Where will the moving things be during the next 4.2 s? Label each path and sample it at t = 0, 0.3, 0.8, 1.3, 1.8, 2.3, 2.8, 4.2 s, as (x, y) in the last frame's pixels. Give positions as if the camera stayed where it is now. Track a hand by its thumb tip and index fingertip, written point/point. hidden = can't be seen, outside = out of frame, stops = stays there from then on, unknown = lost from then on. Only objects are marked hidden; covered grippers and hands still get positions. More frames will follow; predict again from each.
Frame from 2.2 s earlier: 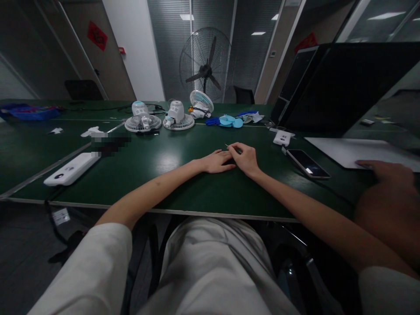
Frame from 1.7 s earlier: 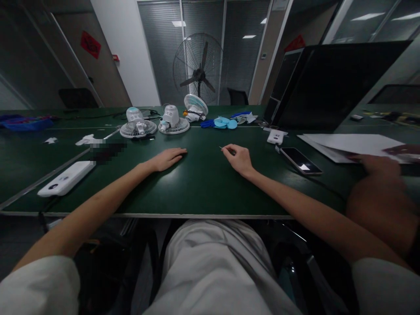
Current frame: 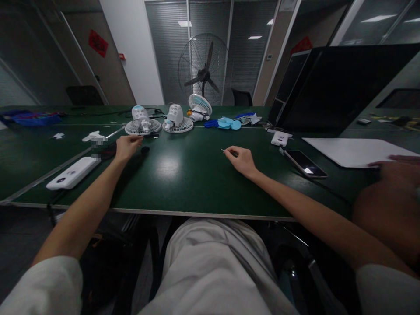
tiny green circuit board: (141, 137) (140, 138) (145, 142) hidden hidden hidden hidden (157, 149)
left hand: (142, 141)/(142, 138) (142, 144)/(141, 140) (147, 145)/(145, 143) (148, 148)/(146, 146) (150, 147)/(149, 146) (152, 149)/(149, 147) (153, 150)/(150, 148) (160, 151)/(158, 149)

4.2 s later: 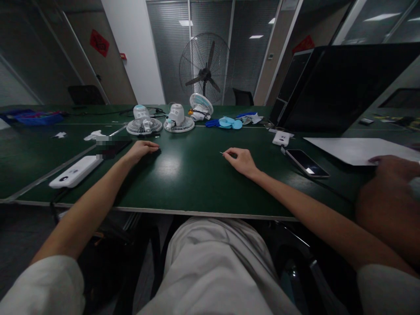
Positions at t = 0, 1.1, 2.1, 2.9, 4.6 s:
tiny green circuit board: (159, 148) (216, 158) (218, 159) (220, 159) hidden
left hand: (162, 151)/(159, 148) (214, 159)/(217, 158) (216, 161)/(218, 161) (216, 161)/(220, 154) unknown

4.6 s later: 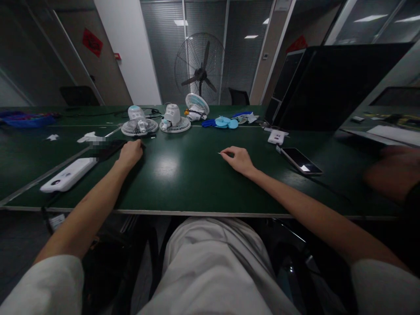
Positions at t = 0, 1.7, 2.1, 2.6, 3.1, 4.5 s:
tiny green circuit board: hidden hidden hidden (138, 139) (138, 142) (144, 146)

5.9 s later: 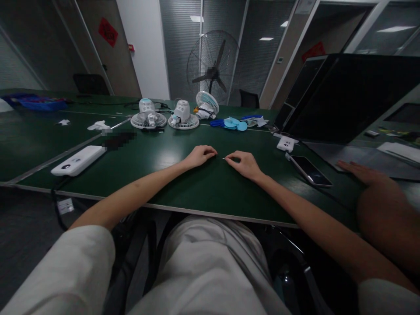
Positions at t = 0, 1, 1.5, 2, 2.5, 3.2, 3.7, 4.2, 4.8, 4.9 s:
thin metal pin tool: (225, 158) (223, 160) (224, 161) (223, 160) (223, 158) (229, 152) stops
tiny green circuit board: (216, 154) (219, 159) (218, 160) (220, 160) (221, 159) (224, 159) hidden hidden hidden hidden
left hand: (214, 155)/(217, 155) (217, 159)/(218, 158) (216, 158)/(218, 158) (219, 161)/(221, 161) (218, 163)/(221, 160) (219, 164)/(221, 161) (223, 166)/(225, 165) (203, 155)/(204, 153) unknown

